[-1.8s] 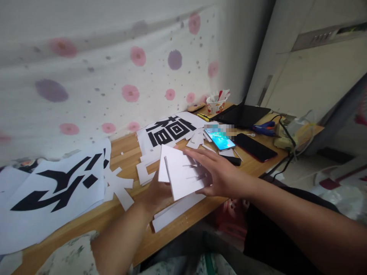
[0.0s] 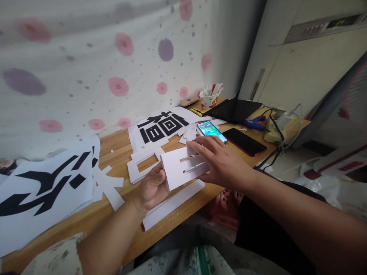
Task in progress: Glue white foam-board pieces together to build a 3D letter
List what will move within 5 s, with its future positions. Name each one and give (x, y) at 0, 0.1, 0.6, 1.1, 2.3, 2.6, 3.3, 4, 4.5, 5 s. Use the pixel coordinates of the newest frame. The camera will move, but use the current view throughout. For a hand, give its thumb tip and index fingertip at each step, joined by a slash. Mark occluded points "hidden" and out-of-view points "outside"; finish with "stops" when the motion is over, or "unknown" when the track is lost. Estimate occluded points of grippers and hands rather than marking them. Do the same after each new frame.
stack of slotted white foam-board pieces: (186, 166) (185, 166) (185, 167) (182, 169) (186, 164) (184, 165) (186, 160) (185, 155) stops
left hand: (165, 169)/(177, 158) (165, 169)/(178, 158) (163, 171)/(177, 160) (165, 173)/(181, 159) (172, 165)/(172, 155) (173, 169)/(176, 160) (174, 171)/(176, 173) (163, 154)/(170, 158) (163, 163)/(170, 160) (164, 167)/(168, 158)
right hand: (198, 170)/(185, 144) (197, 170)/(185, 145) (197, 170)/(185, 146) (196, 174)/(185, 149) (200, 160)/(193, 140) (198, 162)/(192, 147) (203, 155)/(198, 146) (201, 151)/(203, 127) stops

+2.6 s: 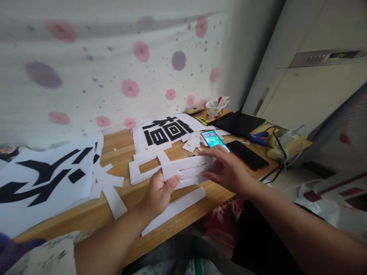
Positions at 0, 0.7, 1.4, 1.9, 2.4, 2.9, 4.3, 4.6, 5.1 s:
stack of slotted white foam-board pieces: (189, 171) (192, 167) (191, 161) (193, 159) (193, 158) (187, 166) (182, 163) stops
left hand: (178, 175)/(181, 166) (179, 176)/(180, 178) (169, 158)/(175, 162) (171, 167)/(176, 164) (171, 171)/(174, 162) (179, 170)/(179, 167) (178, 168)/(174, 170) stops
right hand: (203, 170)/(199, 155) (208, 164)/(206, 154) (207, 159)/(210, 136) stops

